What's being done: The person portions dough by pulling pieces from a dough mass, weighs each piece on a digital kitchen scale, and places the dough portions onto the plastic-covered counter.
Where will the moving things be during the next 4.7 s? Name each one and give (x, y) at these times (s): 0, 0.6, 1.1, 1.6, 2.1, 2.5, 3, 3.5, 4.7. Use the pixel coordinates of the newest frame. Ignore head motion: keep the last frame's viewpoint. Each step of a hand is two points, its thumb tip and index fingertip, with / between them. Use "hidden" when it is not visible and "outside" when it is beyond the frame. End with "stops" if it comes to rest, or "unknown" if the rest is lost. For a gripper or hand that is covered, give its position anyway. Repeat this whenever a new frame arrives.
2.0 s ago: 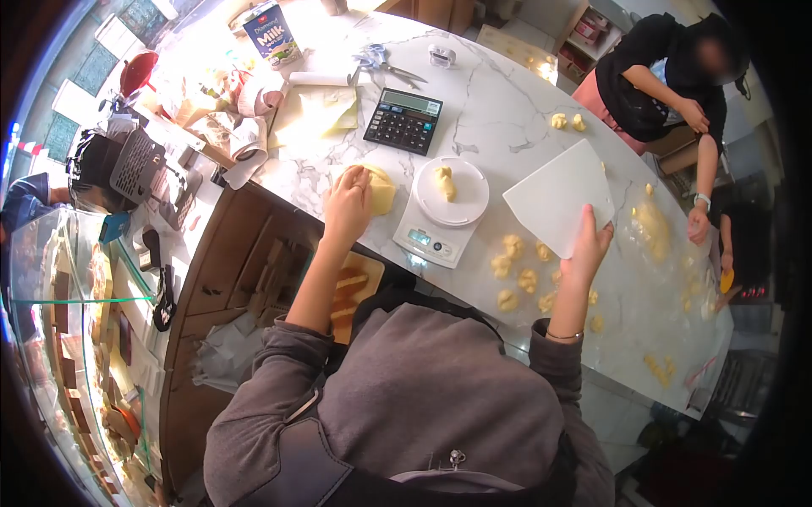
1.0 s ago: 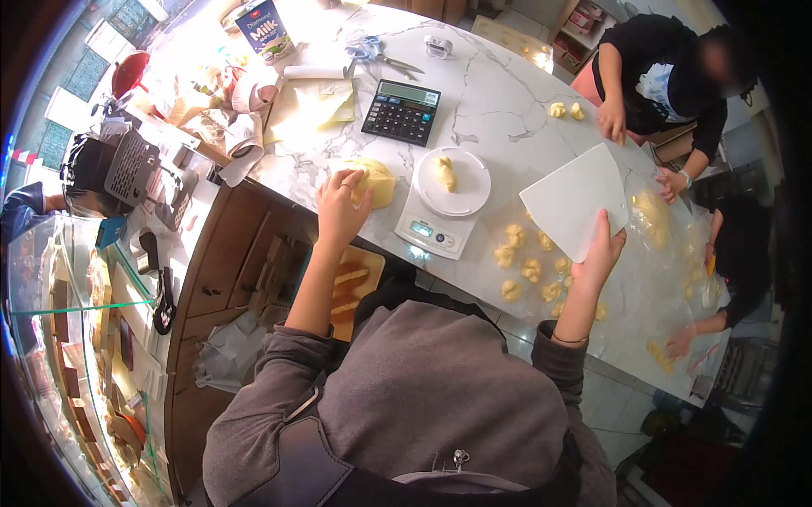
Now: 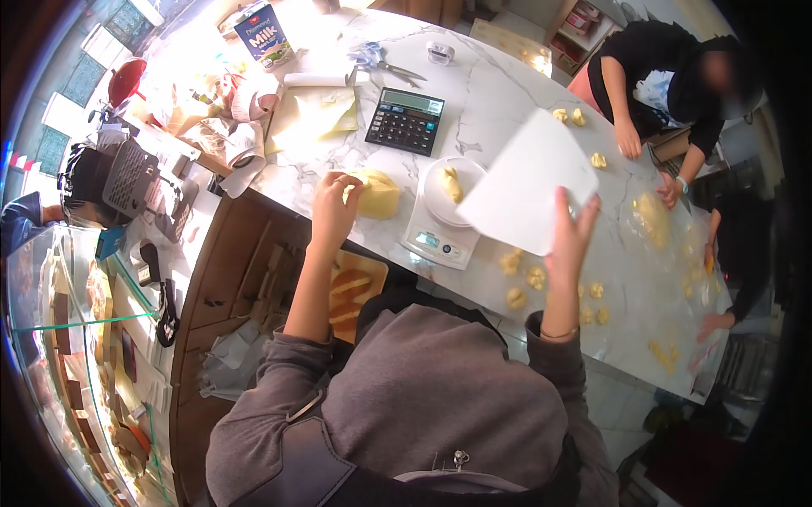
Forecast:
white plastic dough scraper: (530, 186) (401, 152) (476, 115) (605, 228) (634, 260) (630, 259) (629, 265) (629, 266) (626, 392)
left hand: (358, 186)/(357, 180) (358, 183)/(358, 180) (387, 194)/(381, 185) (451, 190)/(456, 180) (394, 171)/(399, 153) (399, 168)/(403, 150) (401, 165)/(406, 149) (400, 165)/(406, 151) (534, 306)/(541, 312)
right hand: (562, 190)/(582, 185) (415, 152)/(442, 140) (512, 119)/(540, 124) (631, 245)/(643, 246) (657, 280)/(660, 280) (652, 279)/(656, 279) (653, 286)/(656, 286) (651, 287)/(655, 286) (641, 363)/(629, 345)

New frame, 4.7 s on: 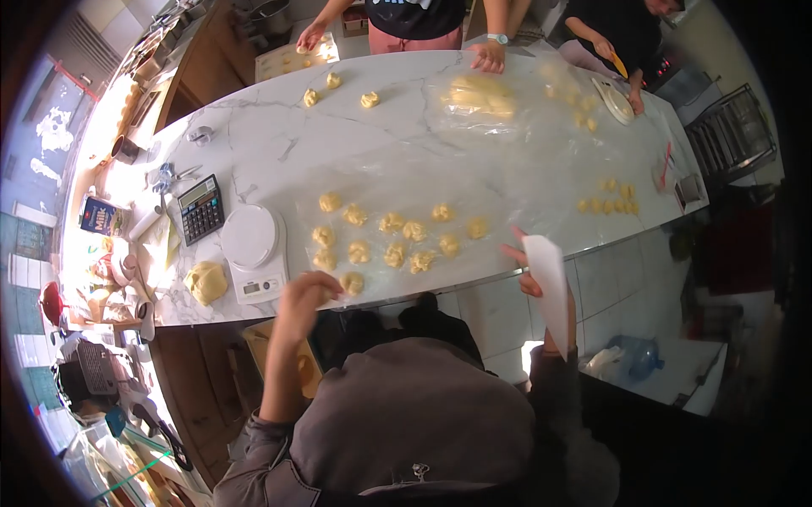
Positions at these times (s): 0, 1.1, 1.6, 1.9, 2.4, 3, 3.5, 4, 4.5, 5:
white plastic dough scraper: (548, 292) (571, 258) (567, 247) (431, 201) (193, 280) (187, 294) (187, 283) (172, 300) (175, 287) (179, 275)
left hand: (318, 293)/(335, 292) (495, 281)/(497, 258) (297, 321)/(297, 310) (187, 312)/(175, 295) (179, 295)/(183, 291) (201, 309)/(174, 287) (195, 309)/(186, 304) (193, 310)/(184, 301) (202, 305)/(188, 295) (182, 321)/(173, 318)
right hand: (540, 249)/(514, 239) (554, 226)/(525, 212) (564, 230)/(551, 229) (453, 168)/(454, 153) (176, 259)/(179, 237) (175, 279)/(170, 258) (172, 269)/(171, 247) (159, 287)/(157, 267) (171, 303)/(166, 284) (166, 255)/(164, 233)

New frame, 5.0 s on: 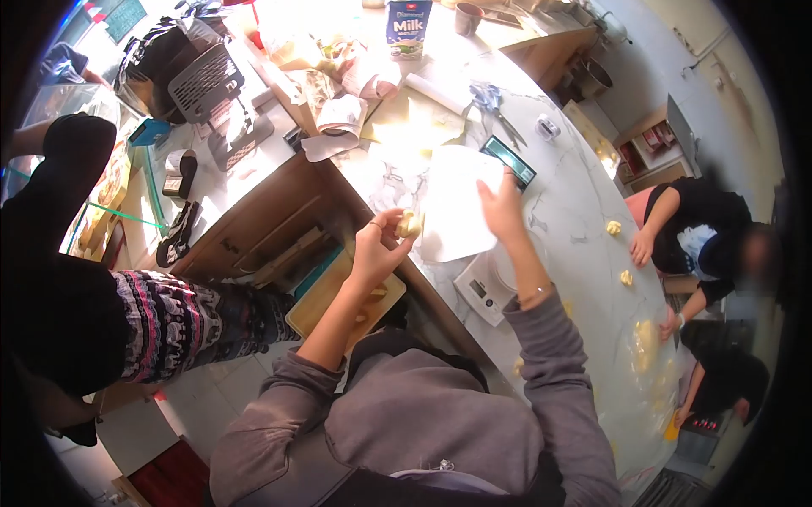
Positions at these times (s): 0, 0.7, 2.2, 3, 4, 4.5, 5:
white plastic dough scraper: (459, 203) (621, 349) (618, 374) (448, 241) (465, 210) (621, 353) (623, 378)
large yellow dough mass: (423, 216) (431, 212) (431, 212) (416, 224) (437, 224) (448, 225) (448, 225)
small yellow dough portion: (409, 224) (518, 250) (518, 250) (518, 250) (522, 250) (524, 250) (527, 255)
left hand: (414, 234)/(406, 217) (496, 236)/(514, 210) (420, 226)/(419, 217) (418, 228)/(418, 217) (414, 234)/(409, 225) (518, 263)/(520, 246) (520, 252)/(523, 248)
right hand: (480, 181)/(498, 166) (650, 356)/(657, 346) (646, 387)/(654, 375) (453, 224)/(472, 193) (480, 195)/(503, 168) (643, 358)/(654, 348) (642, 387)/(653, 376)

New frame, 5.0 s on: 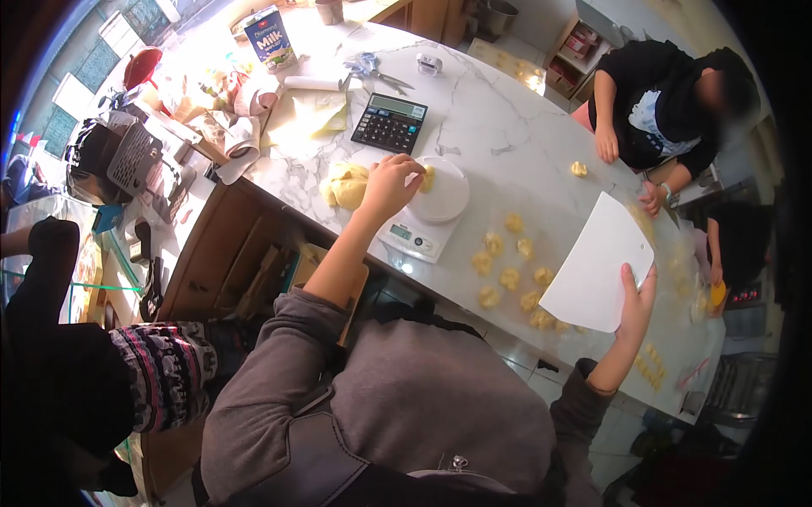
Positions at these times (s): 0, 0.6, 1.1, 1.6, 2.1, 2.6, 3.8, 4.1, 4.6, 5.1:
white plastic dough scraper: (600, 265) (612, 278) (608, 280) (612, 291) (616, 301) (620, 311) (612, 330) (611, 329) (608, 331) (604, 330)
small yellow dough portion: (426, 179) (426, 179) (426, 179) (426, 179) (426, 179) (431, 181) (516, 198) stops
clear plastic sheet: (516, 274) (516, 274) (516, 274) (516, 274) (516, 274) (516, 274) (536, 267) (539, 267) (529, 268) (518, 266)
left hand: (420, 179)/(421, 174) (334, 188)/(332, 176) (337, 190)/(331, 180) (339, 190)/(332, 180) (338, 190)/(333, 178) (428, 184)/(440, 168) (521, 200)/(520, 188) (523, 178)/(512, 165) (476, 222)/(478, 214) (475, 276)/(480, 256)
right hand: (628, 265)/(639, 250) (642, 281)/(653, 268) (636, 285)/(646, 271) unknown

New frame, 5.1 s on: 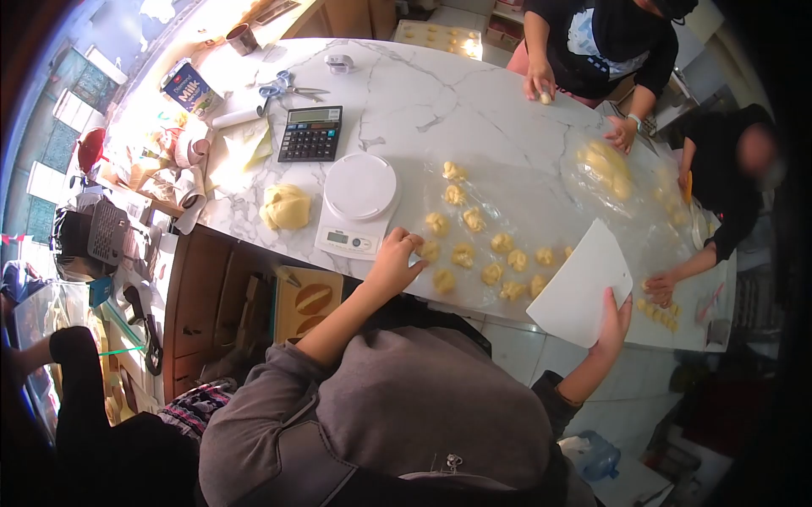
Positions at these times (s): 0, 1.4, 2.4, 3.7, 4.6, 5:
white plastic dough scraper: (584, 288) (268, 214) (332, 144) (474, 191) (485, 199) (504, 211)
large yellow dough mass: (285, 207) (263, 222) (281, 204) stops
small yellow dough portion: hidden hidden (289, 196) (341, 191) (341, 191) (348, 189)
left hand: (421, 263)/(422, 241) (270, 235)/(254, 208) (301, 205)/(281, 193) (269, 210)/(268, 206) (313, 197)/(312, 179) (354, 202)/(352, 166)
right hand: (610, 289)/(620, 277) (260, 199)/(260, 166) (336, 121)/(348, 91) (500, 173)/(513, 150) (512, 183)/(525, 163) (531, 200)/(544, 178)

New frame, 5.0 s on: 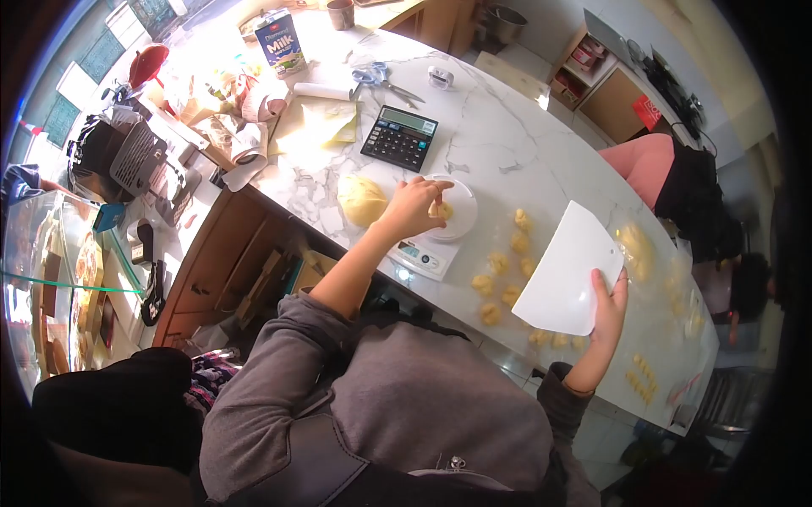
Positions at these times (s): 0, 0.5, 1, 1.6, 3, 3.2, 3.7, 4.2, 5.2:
white plastic dough scraper: (571, 273) (581, 284) (579, 289) hidden (572, 413) (587, 397) (645, 393) (641, 385) (598, 351)
small yellow dough portion: (441, 209) (439, 210) (439, 210) (439, 210) (444, 205) (455, 239) (571, 360) (554, 332) hidden
clear plastic sheet: (510, 279) (510, 279) (510, 279) (510, 279) (510, 279) (523, 288) (546, 302) (540, 285) (523, 289)
left hand: (441, 222)/(450, 189) (412, 188)/(412, 164) (406, 188)/(407, 171) (391, 190)/(391, 174) (445, 208)/(450, 192) (459, 241)/(461, 233) (578, 367)/(583, 349) (564, 303)/(562, 291) (356, 220)/(337, 187)
right hand: (597, 271)/(607, 255) (608, 284)/(618, 270) (606, 289)/(616, 274) unknown

